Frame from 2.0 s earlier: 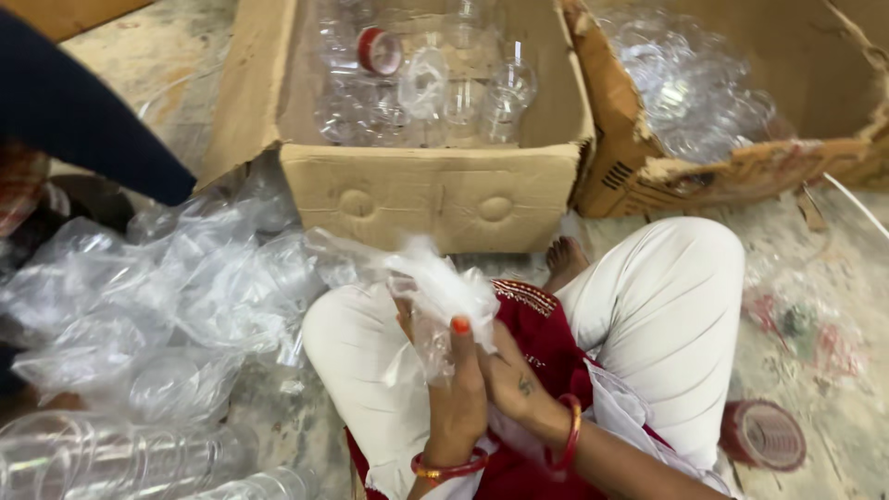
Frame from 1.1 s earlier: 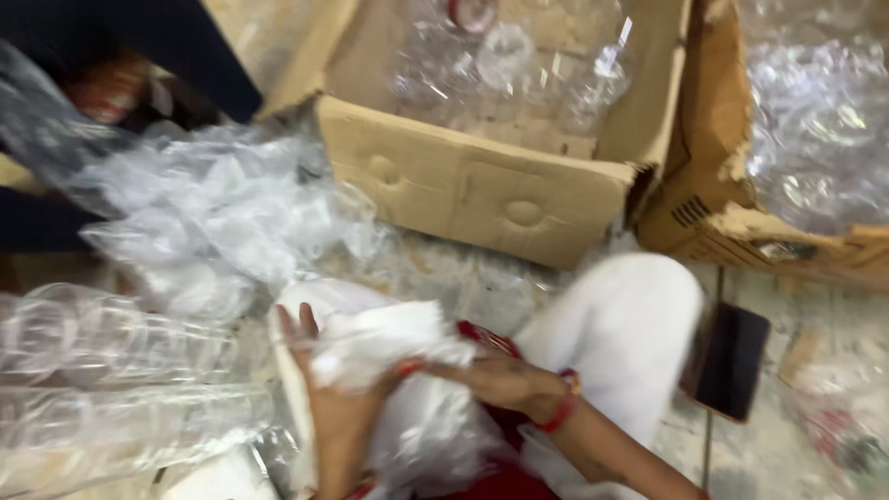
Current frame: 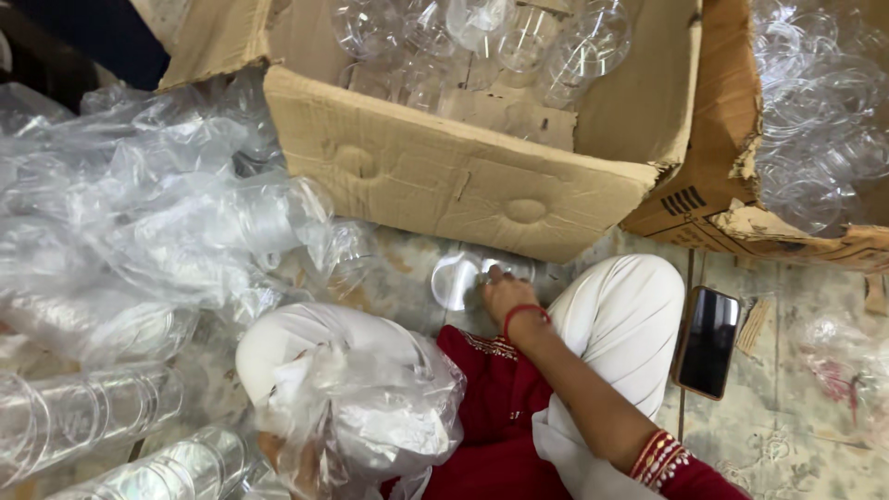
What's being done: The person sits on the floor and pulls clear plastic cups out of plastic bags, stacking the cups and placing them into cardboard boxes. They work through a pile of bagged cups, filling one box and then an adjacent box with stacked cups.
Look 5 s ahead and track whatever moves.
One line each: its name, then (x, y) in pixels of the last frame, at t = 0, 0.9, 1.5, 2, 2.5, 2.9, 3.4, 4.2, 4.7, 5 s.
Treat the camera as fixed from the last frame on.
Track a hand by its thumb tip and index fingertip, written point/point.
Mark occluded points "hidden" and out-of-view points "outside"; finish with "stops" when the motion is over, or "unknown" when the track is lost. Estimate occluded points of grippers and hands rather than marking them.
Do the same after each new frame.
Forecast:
bunch of clear plastic bags: (372, 410) (380, 386) (399, 392) (411, 400) (414, 401) (397, 413) (378, 438) (345, 497) outside outside
left hand: (334, 384)/(312, 357) (342, 355)/(333, 321) (350, 334)/(345, 323) (393, 351)/(371, 349) (373, 353)/(358, 322) (348, 355)/(339, 340) (298, 371)/(313, 378) (280, 430)/(258, 453) (272, 428)/(293, 421) (272, 394)/(293, 397)
right hand: (490, 295)/(492, 294) (443, 377)/(436, 292) (421, 311)/(386, 317) (454, 290)/(429, 314) (408, 330)/(399, 324) (379, 352)/(370, 334) (357, 378)/(334, 372) (317, 398)/(314, 401) (324, 444)/(320, 445) (321, 440)/(343, 462)

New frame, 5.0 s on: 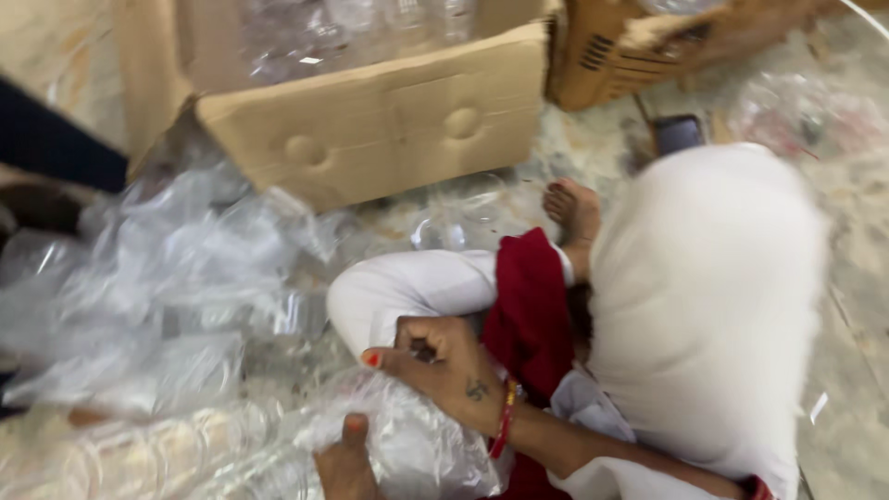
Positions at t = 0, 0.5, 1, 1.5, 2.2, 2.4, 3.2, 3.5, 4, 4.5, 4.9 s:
bunch of clear plastic bags: (403, 442) (425, 452) (418, 413) (405, 434) (392, 456) outside outside outside (401, 468) outside outside
left hand: (330, 372)/(351, 373) (329, 387)/(324, 379) (334, 401)/(318, 397) (324, 419)/(326, 414) (316, 474)/(334, 431) outside outside outside (360, 499)/(371, 477) outside outside
right hand: (370, 357)/(399, 372) (374, 380)/(366, 380) (368, 360)/(358, 363) (349, 369)/(338, 371) (309, 358)/(304, 375) (240, 326)/(186, 345) (329, 462)/(239, 477) (311, 382)/(272, 378) (300, 311)/(230, 307) (131, 487)/(60, 493) (226, 423)/(212, 454)

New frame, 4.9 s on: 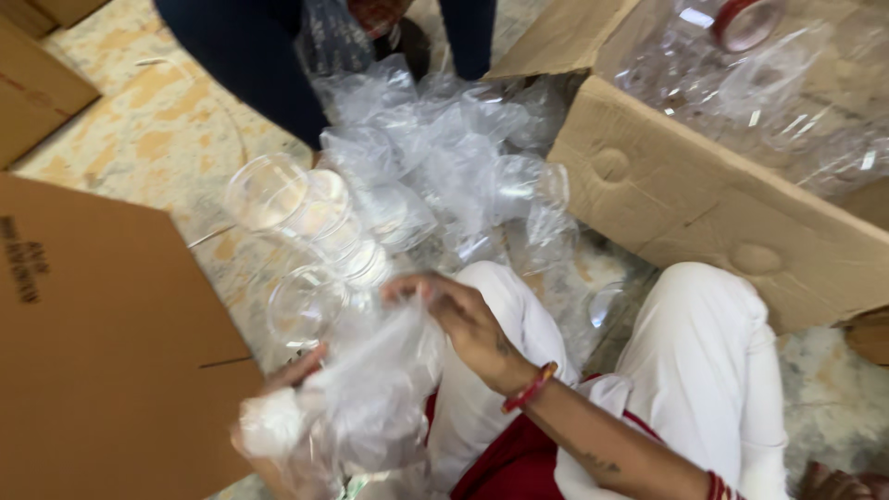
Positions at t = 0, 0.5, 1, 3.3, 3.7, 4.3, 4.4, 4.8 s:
bunch of clear plastic bags: (358, 403) (447, 380) (444, 385) (469, 425) (454, 414) (461, 411) (468, 417) (460, 407)
clear plastic cup: (382, 368) (495, 339) hidden hidden hidden hidden hidden hidden
left hand: (300, 366)/(289, 337) (400, 341)/(383, 299) (418, 330)/(410, 320) (509, 385)/(511, 375) (499, 376)/(498, 363) (460, 364)/(454, 351) (467, 364)/(460, 352) (478, 357)/(474, 343)
right hand: (424, 292)/(393, 296) (524, 222)/(508, 222) (444, 144)/(455, 104) unknown

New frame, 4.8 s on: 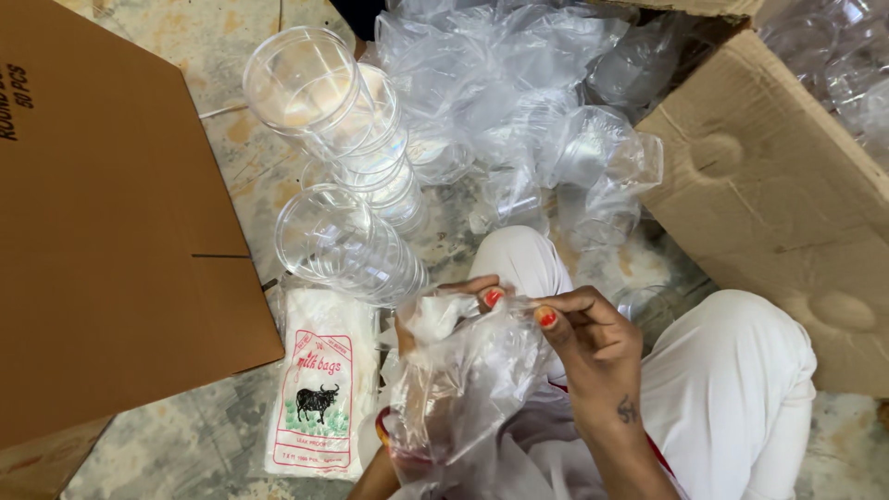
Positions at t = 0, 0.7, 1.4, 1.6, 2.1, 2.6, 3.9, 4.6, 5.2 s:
bunch of clear plastic bags: (465, 382) (490, 371) (496, 371) (500, 370) (501, 366) (515, 361) (461, 397) (365, 294) (477, 353)
clear plastic cup: (331, 236) (331, 236) (331, 236) (331, 236) (331, 236) (331, 236) (331, 236) (365, 228) (501, 287)
left hand: (501, 338)/(499, 319) (496, 310)/(491, 285) (510, 316)/(496, 284) (520, 315)/(515, 289) (526, 314)/(501, 297) (531, 301)/(507, 296) (382, 325)/(407, 335) (319, 253)/(318, 209) (414, 324)/(442, 267)
right hand: (545, 314)/(542, 310) (547, 311)/(553, 296) (552, 325)/(565, 315) (558, 329)/(579, 328) (562, 310)/(571, 304) (582, 294)/(590, 287) (560, 254)/(537, 257) (432, 210)/(406, 182) (587, 270)/(555, 243)

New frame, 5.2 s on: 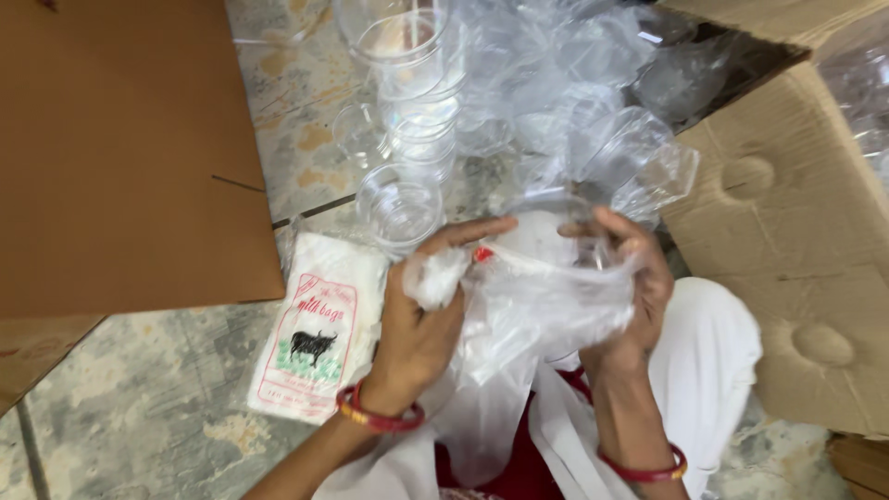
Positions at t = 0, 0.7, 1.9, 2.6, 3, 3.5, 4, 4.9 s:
bunch of clear plastic bags: (507, 319) (500, 352) (500, 347) (471, 360) (461, 347) (388, 251) (434, 308) (485, 408)
clear plastic cup: (553, 257) (530, 387) hidden hidden hidden hidden hidden hidden
clear plastic cup: (400, 208) (400, 208) (400, 208) (400, 208) (400, 208) (394, 212) (462, 277) (598, 274)
left hand: (453, 280)/(495, 229) (486, 301)/(514, 276) (501, 281)/(489, 267) (446, 259)/(469, 280) (419, 263)/(453, 274) (336, 200)/(342, 184) (416, 270)/(431, 260) (542, 370)/(560, 375)
right hand: (625, 260)/(595, 232) (557, 308)/(517, 274) (515, 307)/(516, 270) (503, 281)/(491, 286) (517, 269)/(505, 251) (447, 193)/(447, 164) (527, 271)/(517, 228) (638, 187)/(636, 157)

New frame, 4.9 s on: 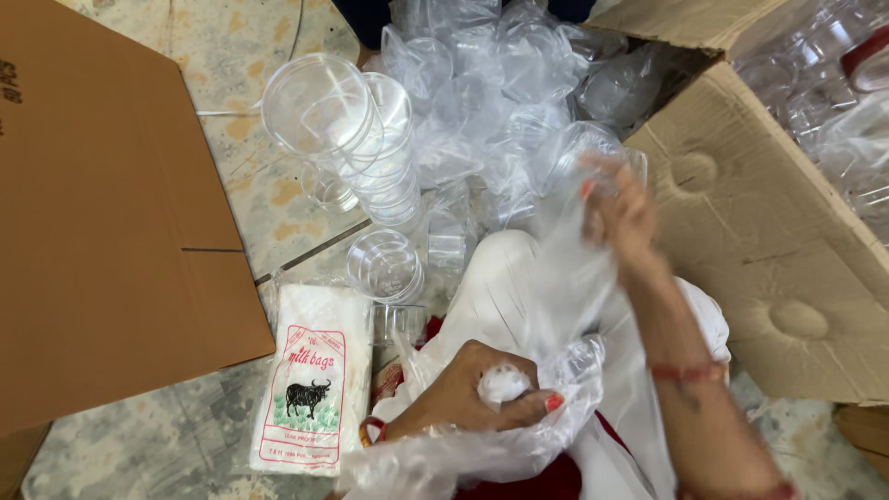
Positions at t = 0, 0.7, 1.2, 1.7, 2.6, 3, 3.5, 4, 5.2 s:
bunch of clear plastic bags: (479, 437) (460, 396) (478, 378) (471, 379) (465, 388) (479, 409) (366, 362) (347, 333) (416, 358)
clear plastic cup: (572, 285) (462, 200) stops
clear plastic cup: (382, 264) (382, 264) (382, 264) (382, 264) (382, 264) (382, 264) (382, 264) (393, 286) (497, 427)
left hand: (529, 390)/(549, 392) (503, 351)/(522, 364) (490, 333)/(510, 353) (487, 316)/(507, 342) (476, 326)/(498, 371) (471, 333)/(479, 386) (316, 300)/(358, 316) (352, 270)/(386, 281) (436, 280)/(454, 282)
right hand: (596, 196)/(590, 167) (550, 332)/(514, 337) (581, 314)/(573, 312) (573, 331)/(583, 327) (565, 327)/(561, 337) (583, 311)/(571, 321) (497, 282)/(483, 251) (440, 279)/(420, 258) (491, 350)/(472, 339)

